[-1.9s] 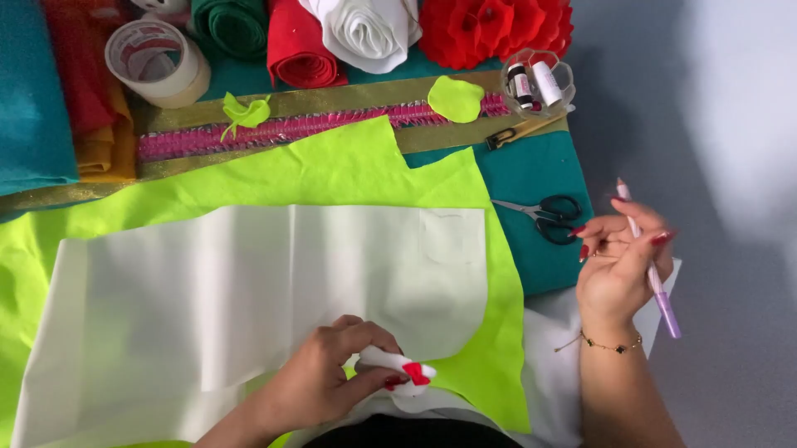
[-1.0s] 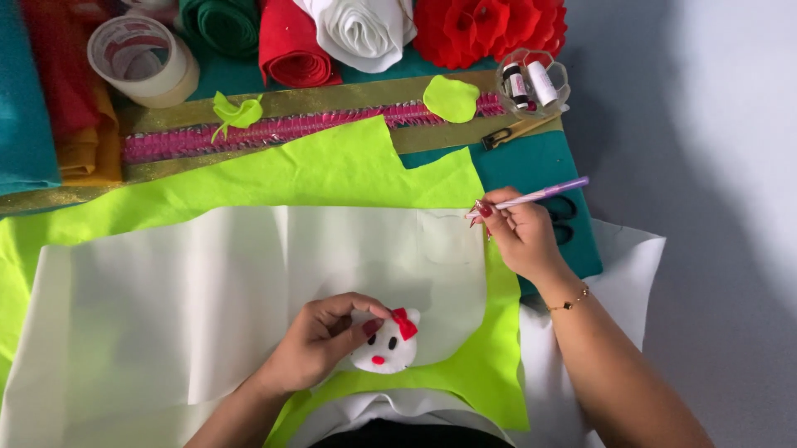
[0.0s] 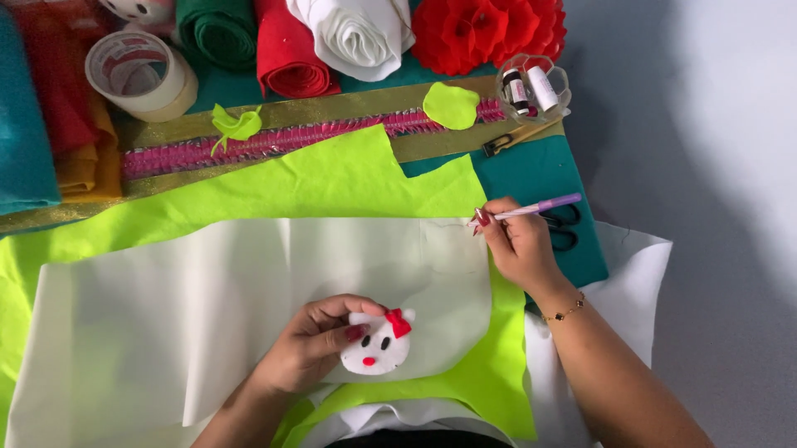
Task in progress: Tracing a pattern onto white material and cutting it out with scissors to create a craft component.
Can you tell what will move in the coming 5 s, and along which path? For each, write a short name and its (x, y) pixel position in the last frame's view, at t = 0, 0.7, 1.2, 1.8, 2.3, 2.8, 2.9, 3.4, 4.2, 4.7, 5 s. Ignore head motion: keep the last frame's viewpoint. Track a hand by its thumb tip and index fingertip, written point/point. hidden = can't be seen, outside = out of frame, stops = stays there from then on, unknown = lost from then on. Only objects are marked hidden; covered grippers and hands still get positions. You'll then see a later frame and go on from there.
pink and purple pencil: (523, 212) (522, 213) (528, 213) (544, 233) (575, 234) (557, 232) (558, 232) (555, 218) (505, 252) (499, 243) (496, 245)
white felt cat face with red bow: (376, 343) (375, 341) (375, 340) (399, 343) (445, 340) (451, 317) (451, 317) (454, 307) (462, 260) (456, 250) (455, 249)
left hand: (358, 331)/(378, 314) (357, 330)/(377, 311) (357, 331)/(377, 312) (385, 338)/(399, 322) (429, 343)/(456, 318) (430, 329)/(455, 303) (429, 328)/(455, 313) (432, 321)/(458, 304) (466, 349)/(462, 297) (472, 360)/(461, 286) (472, 352)/(462, 275)
right hand: (485, 220)/(481, 222) (483, 221)/(479, 220) (484, 219)/(482, 223) (504, 218)/(490, 211) (553, 211)/(523, 196) (519, 213)/(514, 204) (520, 213)/(516, 203) (507, 218)/(495, 211) (465, 250)/(477, 233) (463, 239)/(477, 223) (460, 238)/(476, 224)

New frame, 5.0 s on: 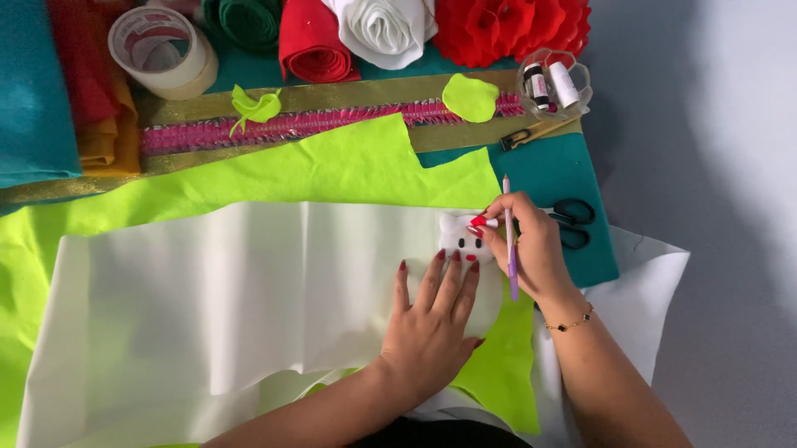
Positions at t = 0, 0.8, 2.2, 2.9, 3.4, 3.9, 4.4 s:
pink and purple pencil: (511, 238) (593, 232) (555, 229) (529, 239) (546, 234) (510, 205) (506, 172)
left hand: (480, 343)/(476, 266) (494, 308)/(476, 238) (495, 311)/(473, 236) (495, 310)/(485, 243) (493, 321)/(493, 254) (492, 320)/(494, 255) (498, 319)/(510, 254)
right hand: (474, 230)/(492, 216) (559, 200)/(555, 198) (531, 211)/(525, 202) (501, 238)/(499, 218) (519, 217)/(504, 196) (462, 200)/(452, 190) (467, 199)/(463, 199)

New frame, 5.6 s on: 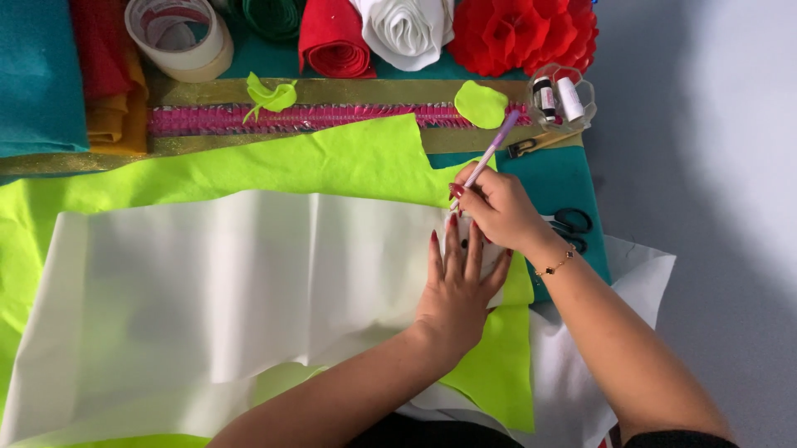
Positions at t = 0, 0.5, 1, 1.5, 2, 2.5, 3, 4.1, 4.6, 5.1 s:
pink and purple pencil: (484, 161) (481, 159) (464, 165) (460, 172) (477, 162) (506, 169) (458, 198) (457, 194) (449, 184) (477, 160)
left hand: (493, 310)/(507, 253) (491, 311)/(508, 254) (491, 310)/(508, 254) (492, 310)/(509, 254) (491, 310)/(508, 252) (490, 312)/(506, 253) (476, 309)/(502, 260) stops
right hand: (459, 193)/(452, 192) (460, 193)/(451, 190) (454, 199)/(444, 199) (450, 206)/(439, 207) (451, 199)/(445, 200) (465, 194)/(457, 197) (452, 213)/(443, 222) (452, 214)/(439, 222) (448, 204)/(438, 212) (461, 193)/(449, 195)

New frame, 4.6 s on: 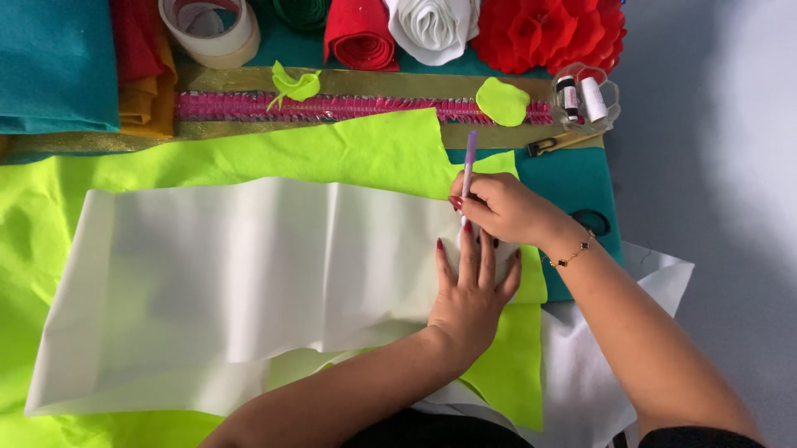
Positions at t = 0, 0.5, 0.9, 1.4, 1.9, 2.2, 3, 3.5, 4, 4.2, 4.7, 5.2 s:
pink and purple pencil: (467, 179) (496, 156) (484, 176) (479, 173) (497, 160) (485, 171) (531, 154) (539, 235) (665, 222) (638, 226) (565, 233) (551, 240)
white felt cat face with red bow: (487, 243) (489, 241) (488, 242) (488, 240) (489, 241) (489, 241) (487, 238) (490, 235) (563, 189) (538, 231) (498, 233) (496, 236)
left hand: (487, 308)/(517, 257) (487, 306)/(517, 258) (492, 306)/(518, 258) (501, 315)/(517, 253) (499, 317)/(515, 251) (500, 316)/(515, 250) (503, 318)/(505, 244) (507, 342)/(496, 258) (496, 340)/(504, 259) (497, 342)/(491, 247) (420, 273)/(420, 223) (484, 316)/(488, 250)
right hand: (465, 199)/(454, 206) (478, 188)/(467, 190) (472, 201)/(458, 209) (469, 200)/(456, 206) (475, 192)/(464, 197) (473, 198)/(458, 204) (491, 178)/(483, 180) (501, 231)/(531, 211) (602, 186)/(629, 183) (568, 211)/(591, 203) (519, 214)/(534, 207) (513, 216)/(521, 207)

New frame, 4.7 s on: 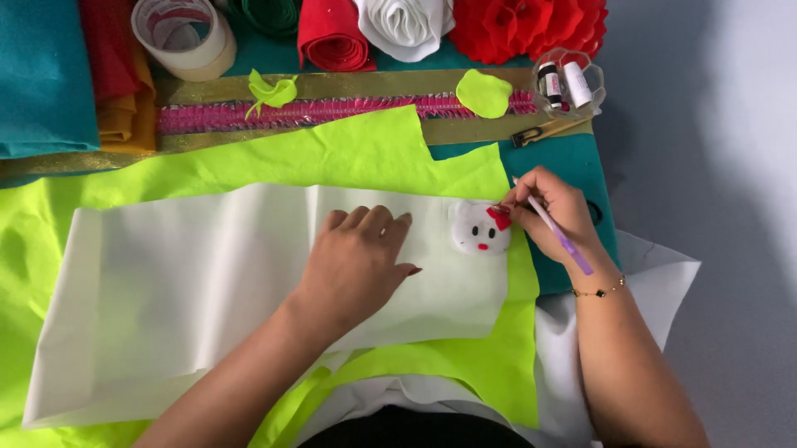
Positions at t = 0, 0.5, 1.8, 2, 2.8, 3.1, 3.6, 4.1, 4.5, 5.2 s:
pink and purple pencil: (552, 225) (538, 233) (548, 230) (546, 230) (512, 207) (505, 222) (512, 214) (540, 197) (679, 198) (528, 234)
left hand: (405, 273)/(402, 224) (471, 314)/(473, 247) (475, 315)/(471, 245) (475, 315)/(470, 244) (468, 317)/(469, 247) (465, 313)/(467, 263) (426, 266)/(424, 234) (415, 286)/(411, 263) (482, 221)/(510, 207) (483, 211)/(507, 160)
right hand: (505, 209)/(518, 200) (498, 211)/(505, 201) (507, 218)/(512, 203) (506, 218)/(512, 203) (464, 188)/(448, 176) (452, 197)/(448, 184) (461, 193)/(453, 185) (482, 180)/(474, 169) (631, 165)/(623, 167) (478, 217)/(473, 223)

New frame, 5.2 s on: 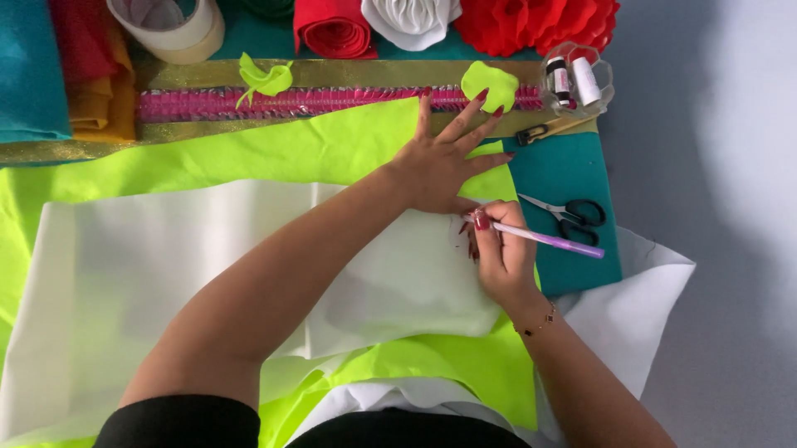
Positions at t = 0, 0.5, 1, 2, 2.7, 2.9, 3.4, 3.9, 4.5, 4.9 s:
pink and purple pencil: (533, 236) (529, 223) (601, 261) (446, 313) (448, 309) (448, 309) (471, 281) (480, 275) (556, 219) (532, 210)
left hand: (484, 210)/(510, 157) (462, 206)/(502, 153) (468, 207)/(499, 149) (463, 211)/(501, 148) (470, 214)/(502, 148) (467, 213)/(503, 149) (465, 214)/(500, 151) (464, 212)/(499, 151) stops
right hand: (482, 218)/(475, 223) (477, 211)/(471, 221) (564, 207)/(553, 186) (448, 299)/(445, 253) (448, 291)/(446, 255) (450, 291)/(446, 256) (462, 265)/(479, 240) (471, 261)/(491, 248) (511, 209)/(478, 214) (482, 209)/(474, 212)

